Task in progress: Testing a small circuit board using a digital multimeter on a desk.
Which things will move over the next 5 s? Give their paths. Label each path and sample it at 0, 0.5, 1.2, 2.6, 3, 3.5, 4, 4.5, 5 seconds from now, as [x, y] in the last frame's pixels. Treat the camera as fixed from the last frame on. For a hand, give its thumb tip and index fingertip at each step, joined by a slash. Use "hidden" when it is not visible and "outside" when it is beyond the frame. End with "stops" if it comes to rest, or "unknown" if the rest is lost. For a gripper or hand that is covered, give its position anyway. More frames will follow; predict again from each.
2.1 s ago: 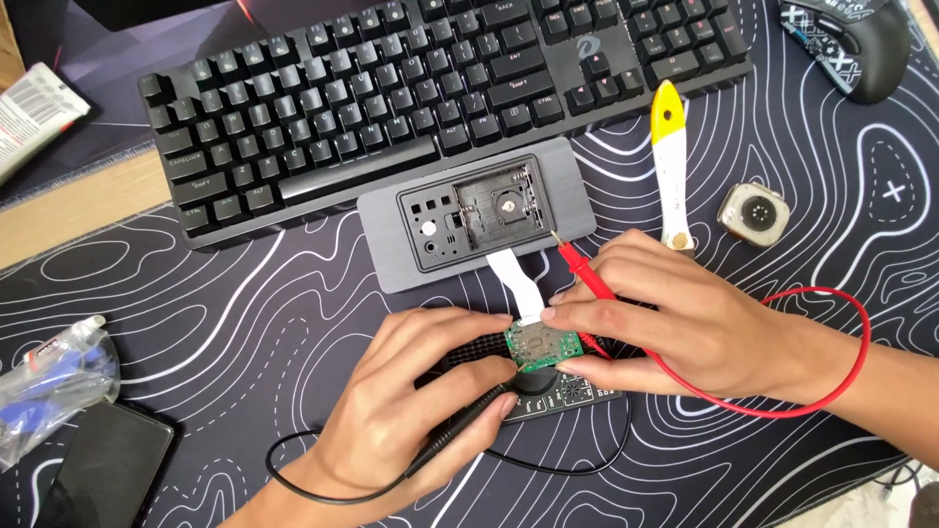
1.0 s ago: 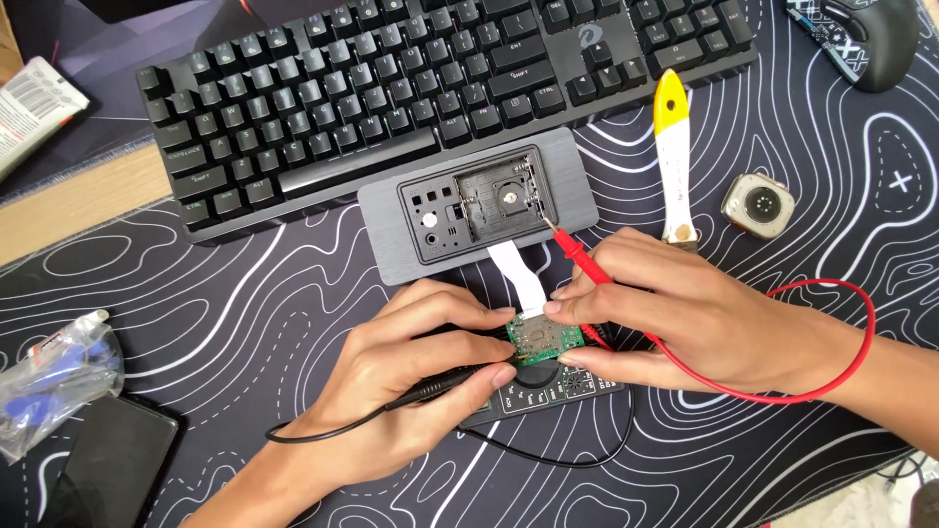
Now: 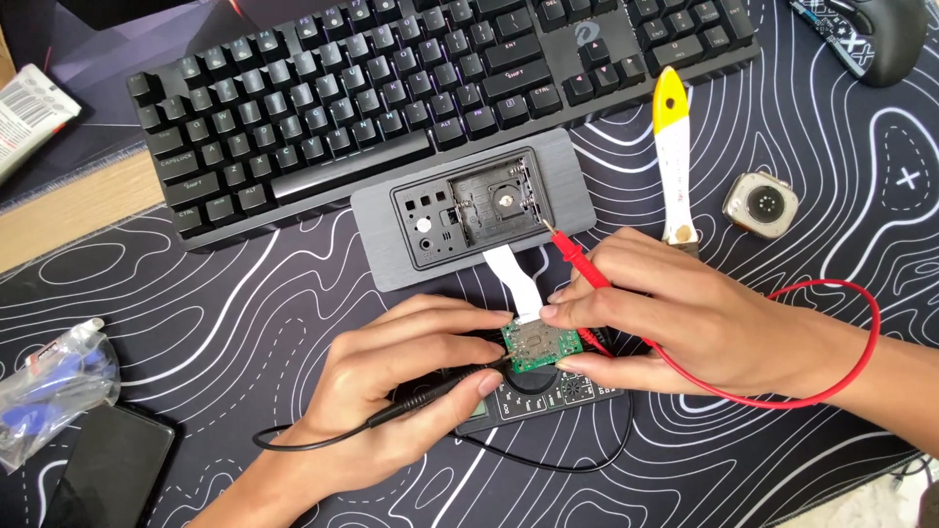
red multimeter probe: [588, 270] [589, 270] [662, 245] [647, 334] [646, 332] [646, 335] [627, 344] [627, 330] [632, 322]
black multimeter probe: [427, 396] [435, 405] [433, 405] [436, 403] [436, 407] [444, 420] stops
right hand: [564, 368]/[553, 321] [564, 368]/[553, 321] [643, 292]/[618, 223] [606, 346]/[584, 337] [603, 350]/[582, 334] [602, 345]/[576, 329] [583, 354]/[553, 331] [597, 341]/[556, 320] [600, 344]/[562, 314]

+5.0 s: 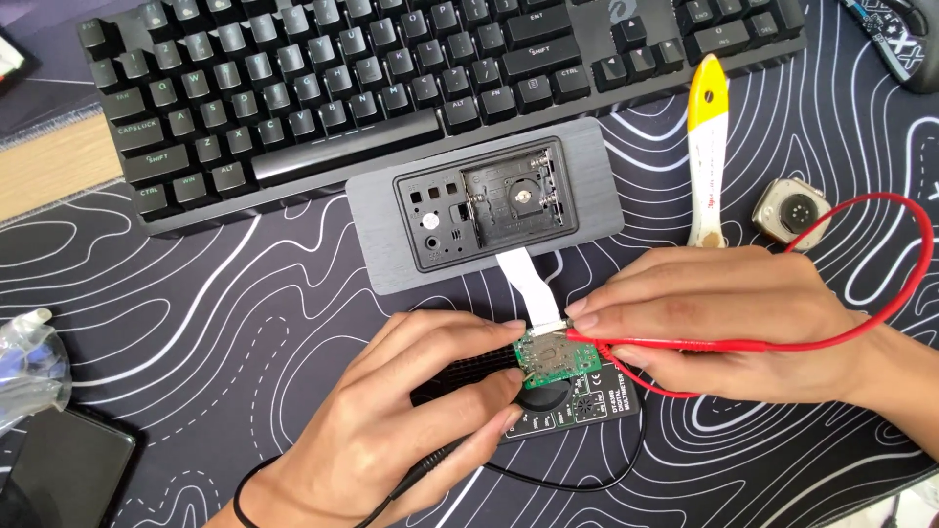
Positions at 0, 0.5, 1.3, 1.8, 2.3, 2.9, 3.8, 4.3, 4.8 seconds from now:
black multimeter probe: [443, 452] [446, 449] [449, 441] [448, 431] [446, 440] [445, 439] [449, 439] [459, 430] [461, 427]
left hand: [510, 415]/[515, 394] [513, 413]/[515, 396] [517, 414]/[521, 388] [513, 412]/[520, 385] [514, 411]/[518, 385] [514, 410]/[519, 389] [515, 414]/[519, 388] [530, 416]/[537, 385] [533, 408]/[540, 380]
right hand: [621, 364]/[581, 330] [638, 355]/[599, 330] [618, 357]/[581, 335] [620, 355]/[579, 332] [622, 362]/[584, 334] stops

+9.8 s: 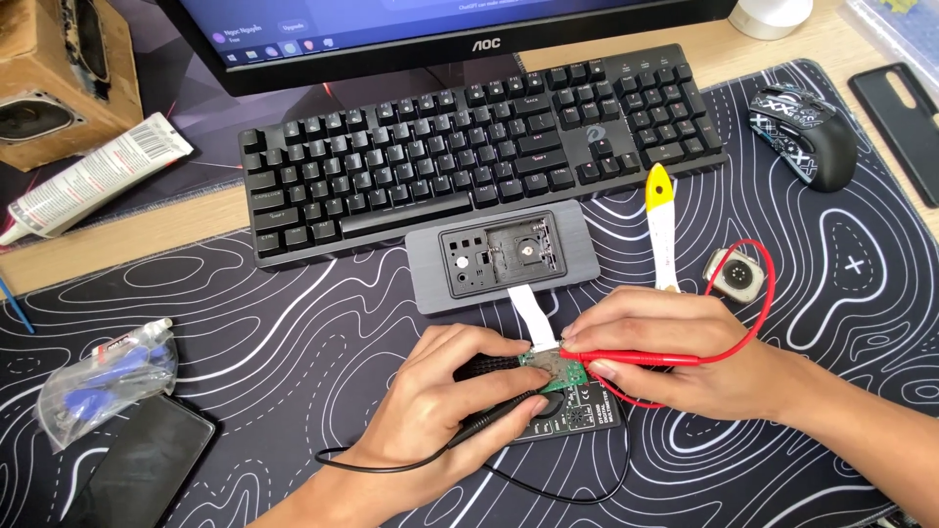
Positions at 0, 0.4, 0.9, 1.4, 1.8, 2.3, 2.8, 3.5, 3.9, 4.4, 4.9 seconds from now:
red multimeter probe: [628, 356] [627, 356] [625, 357] [632, 368] [646, 366] [849, 170] [854, 129] [834, 132] [824, 226] [633, 356] [625, 356]
black multimeter probe: [489, 418] [492, 418] [490, 419] [486, 420] [482, 423] [489, 431] [489, 439] [484, 449] [487, 440] stops
right hand: [596, 372]/[564, 350] [595, 372]/[563, 350] [595, 373]/[560, 349] [603, 382]/[567, 358] [616, 383]/[582, 362] [796, 176]/[805, 191] [790, 143]/[853, 161] [793, 138]/[837, 164] [831, 193]/[776, 243] [611, 377]/[580, 356] [603, 377]/[572, 359]

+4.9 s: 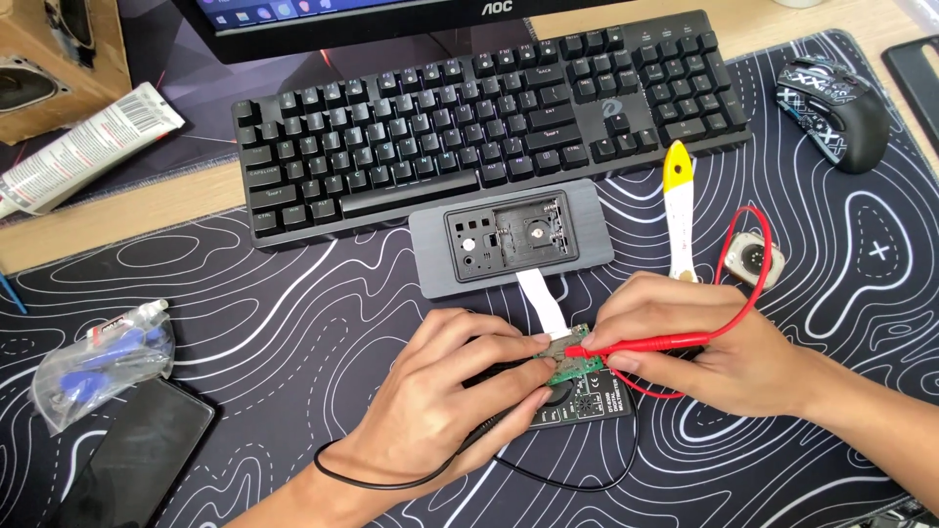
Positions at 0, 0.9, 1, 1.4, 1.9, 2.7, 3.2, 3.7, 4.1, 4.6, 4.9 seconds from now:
red multimeter probe: [640, 345] [643, 354] [641, 351] [638, 353] [639, 354] [637, 354] [633, 353] [638, 352] [633, 347] [454, 81] [444, 68]
right hand: [616, 365]/[584, 346] [620, 368]/[587, 350] [618, 366]/[586, 349] [617, 369]/[586, 349] [616, 369]/[581, 352] [608, 371]/[576, 351] [606, 370]/[576, 354] [615, 369]/[582, 351] [605, 361]/[574, 351] [435, 99]/[449, 135] [430, 88]/[460, 104]

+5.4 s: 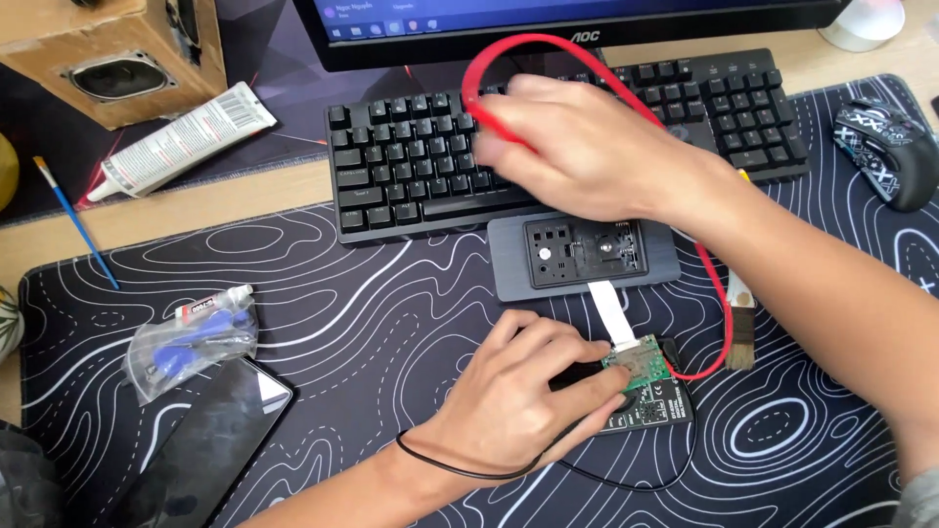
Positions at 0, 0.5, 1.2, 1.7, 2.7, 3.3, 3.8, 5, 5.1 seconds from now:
red multimeter probe: [499, 128] [467, 128] [567, 146] [931, 123] [922, 139] [742, 136] [645, 102] [665, 108] [728, 90]
black patterned computer mouse: [888, 153] [888, 153] [888, 153] [884, 144] [888, 154] [910, 164] stops
right hand: [479, 146]/[509, 153] [457, 151]/[489, 154] [545, 174]/[571, 185] [853, 161]/[920, 136] [863, 170]/[916, 156] [703, 138]/[679, 136] [625, 110]/[630, 105] [646, 115]/[633, 100] [706, 102]/[705, 122]

